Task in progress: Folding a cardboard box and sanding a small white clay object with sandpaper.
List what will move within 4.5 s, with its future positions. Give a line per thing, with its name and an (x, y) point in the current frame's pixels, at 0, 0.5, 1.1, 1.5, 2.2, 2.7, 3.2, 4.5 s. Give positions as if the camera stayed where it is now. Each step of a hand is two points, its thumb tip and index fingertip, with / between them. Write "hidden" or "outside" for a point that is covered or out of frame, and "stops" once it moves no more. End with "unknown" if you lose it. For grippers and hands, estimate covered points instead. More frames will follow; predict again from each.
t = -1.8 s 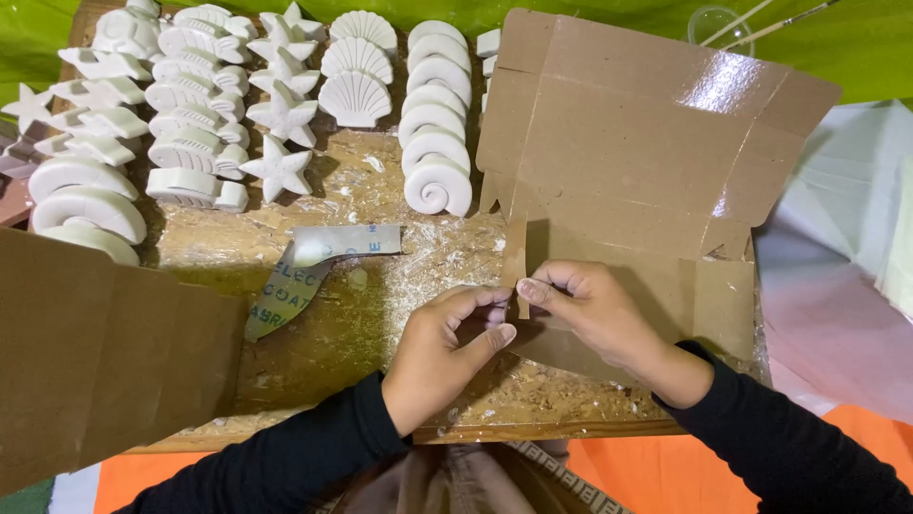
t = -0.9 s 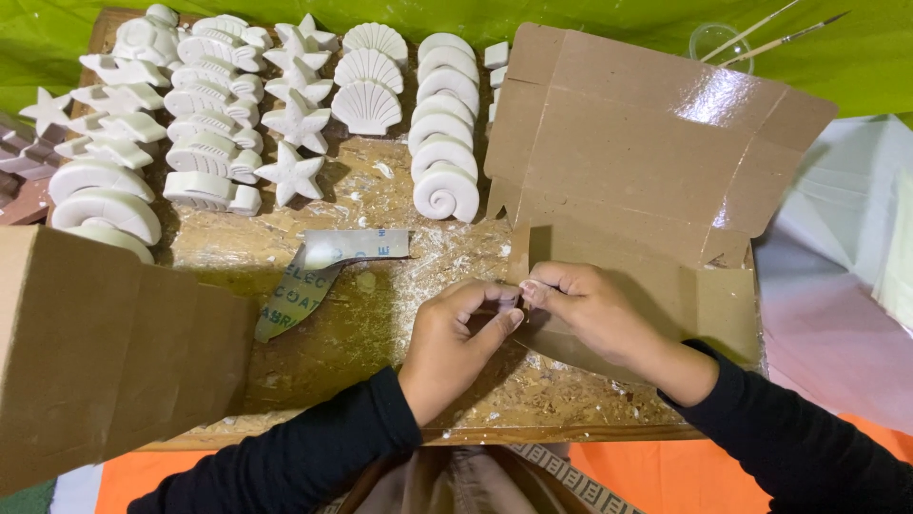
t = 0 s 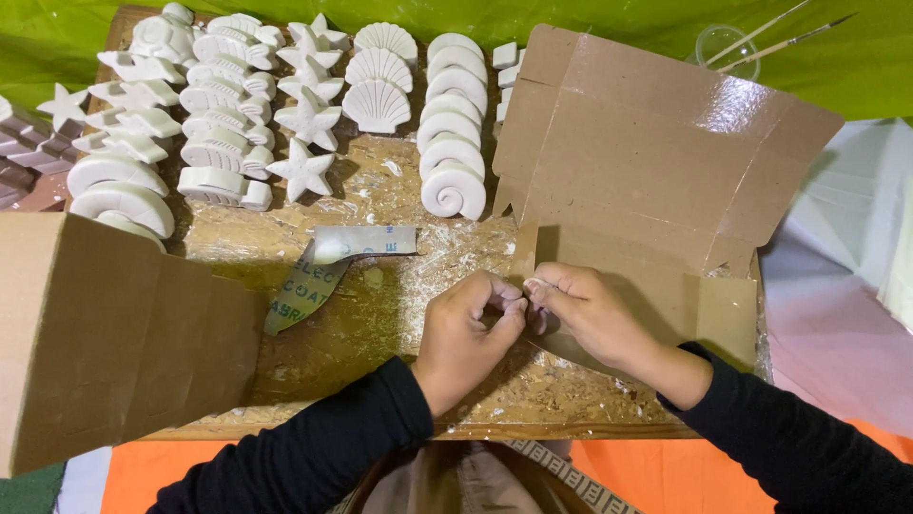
brown cardboard box with hinged lid: (649, 213) (652, 222) (635, 228) (630, 229) (624, 231) stops
left hand: (518, 305)/(513, 302) (523, 306)/(521, 293) (542, 312)/(537, 315) (534, 307)/(539, 309) (533, 307)/(526, 312) (531, 296)/(527, 308) (512, 250)/(533, 238) (575, 323)/(520, 216)
right hand: (534, 293)/(525, 310) (518, 337)/(538, 317) (552, 347)/(563, 363) (552, 341)/(559, 358) (535, 325)/(547, 334) (541, 343)/(544, 349) (564, 346)/(561, 332) (544, 249)/(538, 230)

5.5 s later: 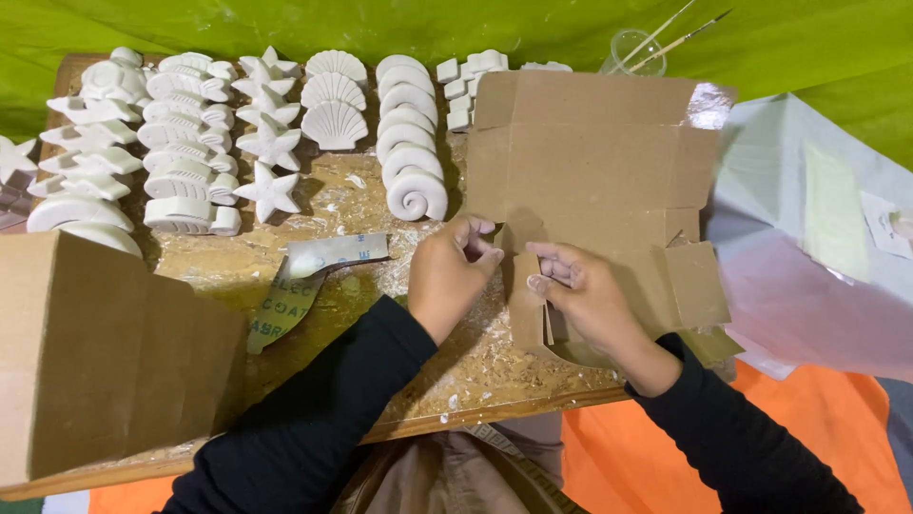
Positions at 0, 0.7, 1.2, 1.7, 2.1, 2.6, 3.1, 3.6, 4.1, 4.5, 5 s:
left hand: (498, 255)/(490, 235) (495, 247)/(506, 230) (477, 232)/(489, 218) (488, 232)/(484, 231) (494, 243)/(493, 233) (512, 257)/(515, 259) (509, 270)/(514, 265) (510, 269)/(512, 269) (510, 282)/(513, 282) (509, 283)/(512, 284) (543, 316)/(516, 287)
right hand: (529, 288)/(529, 243) (516, 290)/(512, 245) (527, 289)/(526, 250) (526, 290)/(525, 257) (529, 285)/(525, 289) (529, 290)/(528, 294) (530, 288)/(524, 293) (523, 291)/(521, 298) (528, 287)/(529, 296) (528, 289)/(526, 294) (523, 264)/(522, 264)

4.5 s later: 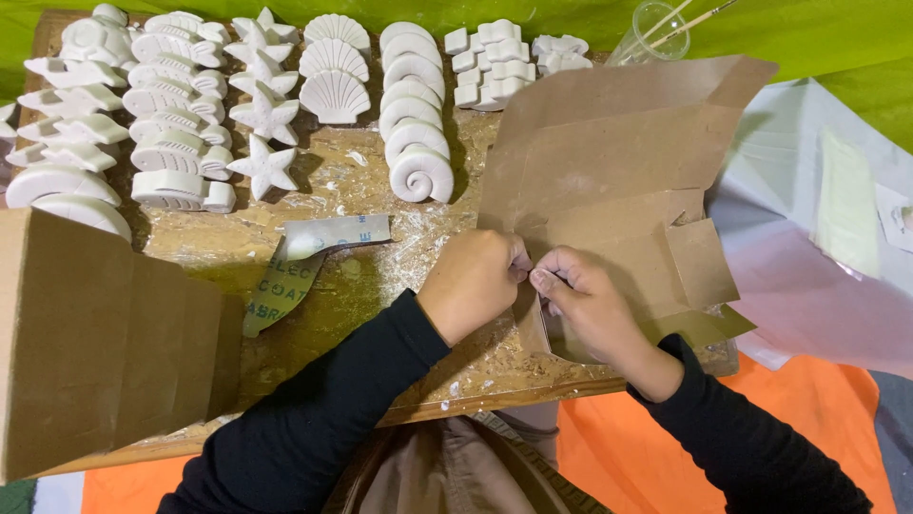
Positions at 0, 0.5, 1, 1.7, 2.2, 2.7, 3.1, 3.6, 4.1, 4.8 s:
brown cardboard box with hinged lid: (611, 206) (616, 206) (614, 211) (633, 213) (642, 212) (648, 210) (652, 218) (672, 242) (663, 251) (661, 253)
left hand: (517, 271)/(520, 272) (552, 307)/(525, 276) (544, 314)/(513, 280) (547, 311)/(519, 303) (513, 290)/(504, 290) (553, 342)/(542, 283) (537, 300)/(532, 294) (498, 272)/(503, 257) (503, 270)/(508, 262) (495, 263)/(500, 257)
right hand: (536, 277)/(534, 282) (534, 252)/(532, 251) (516, 257)/(522, 255) (523, 258)/(546, 259) (526, 247)/(517, 235) (556, 229)/(532, 244) (562, 244)/(544, 246) (554, 228)/(545, 222) (553, 227)/(537, 222) (545, 234)/(537, 231)

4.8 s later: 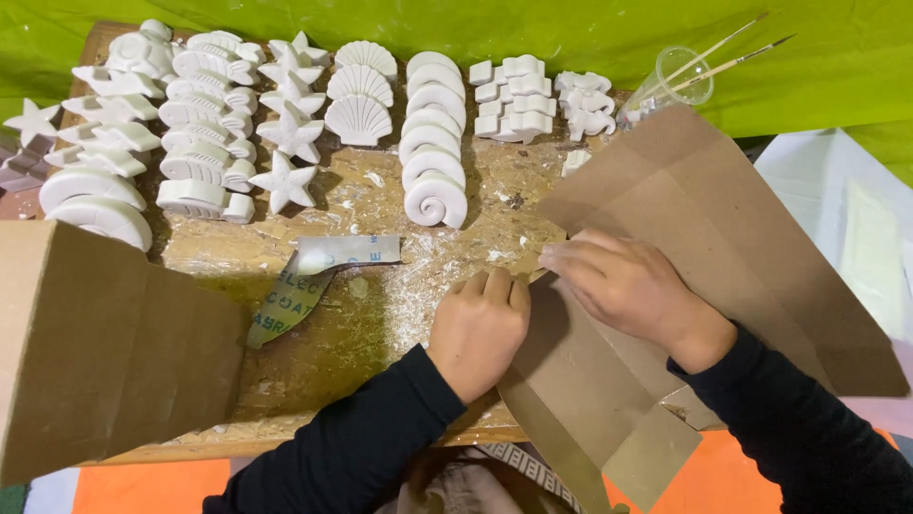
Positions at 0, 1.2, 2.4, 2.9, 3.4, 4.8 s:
brown cardboard box with hinged lid: (676, 300) (655, 304) (676, 305) (674, 306) (674, 339) (677, 317)
left hand: (506, 295)/(511, 289) (515, 295)/(520, 289) (517, 292)/(517, 288) (515, 290)/(518, 287) (515, 286)/(509, 288) (503, 278)/(507, 267)
right hand: (559, 270)/(550, 266) (580, 237)/(569, 237) (579, 267)/(564, 277) (569, 268)/(547, 278) (552, 278)/(544, 283) (562, 298)/(552, 269)

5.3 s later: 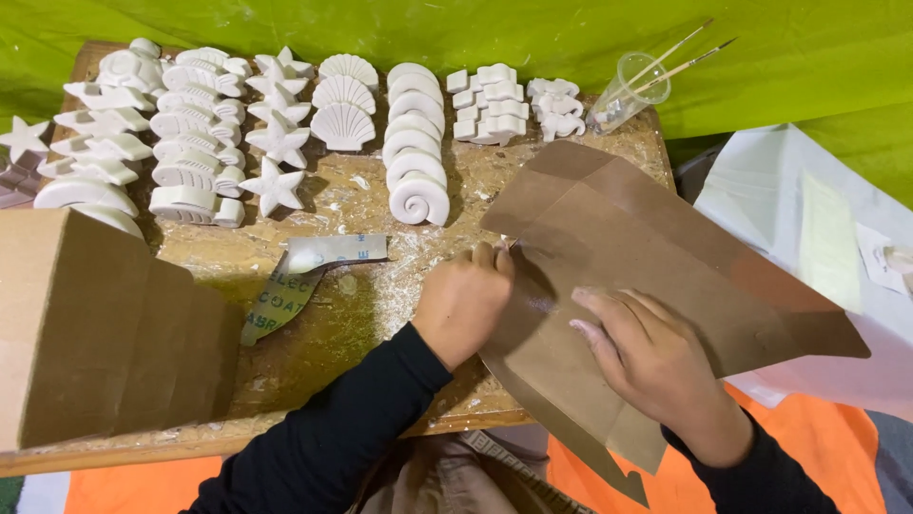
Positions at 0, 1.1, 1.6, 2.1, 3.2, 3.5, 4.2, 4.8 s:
brown cardboard box with hinged lid: (642, 297) (635, 293) (634, 305) (636, 290) (654, 268) (622, 252) (599, 240) (600, 239)
left hand: (480, 273)/(492, 263) (468, 266)/(477, 256) (474, 268)/(484, 249) (476, 256)/(495, 234) (524, 370)/(513, 388) (524, 381)/(506, 369) (488, 328)/(482, 323) (489, 322)/(488, 328)
right hand: (583, 322)/(578, 299) (517, 258)/(514, 267) (524, 269)/(515, 262) (781, 407)/(771, 416) (594, 347)/(582, 318) (592, 337)/(578, 327) (547, 335)/(542, 321) (550, 336)/(533, 330)

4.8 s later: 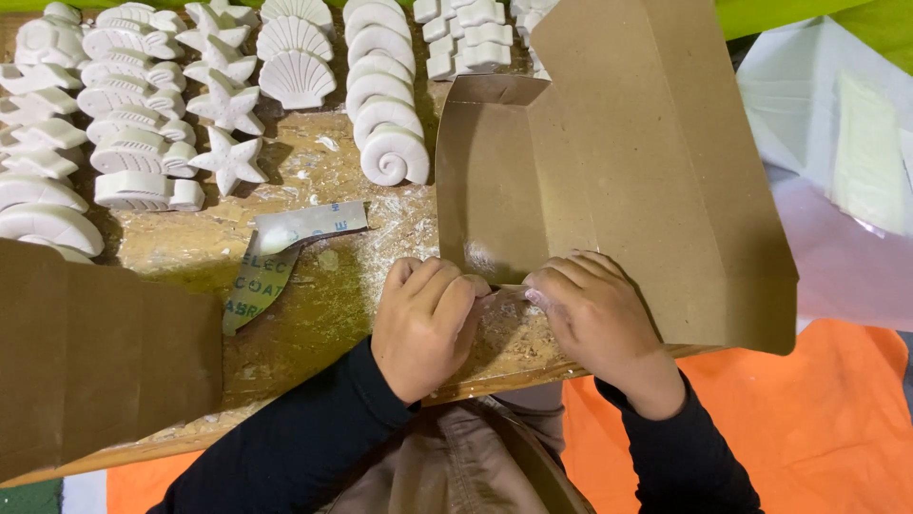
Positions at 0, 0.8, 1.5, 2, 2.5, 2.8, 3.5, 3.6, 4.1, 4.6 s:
brown cardboard box with hinged lid: (602, 183) (599, 184) (602, 185) (605, 185) (615, 182) (621, 179) (617, 191) (614, 192) (604, 185) (601, 186)
left hand: (481, 289)/(478, 296) (480, 289)/(482, 298) (496, 301)/(487, 307) (484, 295)/(482, 294) (495, 301)/(489, 304) (498, 309)/(495, 308) (516, 313)/(522, 300) (509, 304)/(526, 280) (501, 301)/(515, 292) (508, 302)/(526, 287)
right hand: (551, 296)/(532, 291) (530, 304)/(519, 305) (529, 304)/(514, 306) (520, 310)/(526, 296) (545, 301)/(538, 299) (537, 302)/(534, 300) (580, 367)/(579, 325) (611, 335)/(579, 321) (567, 300)/(568, 306) (556, 303)/(559, 315)

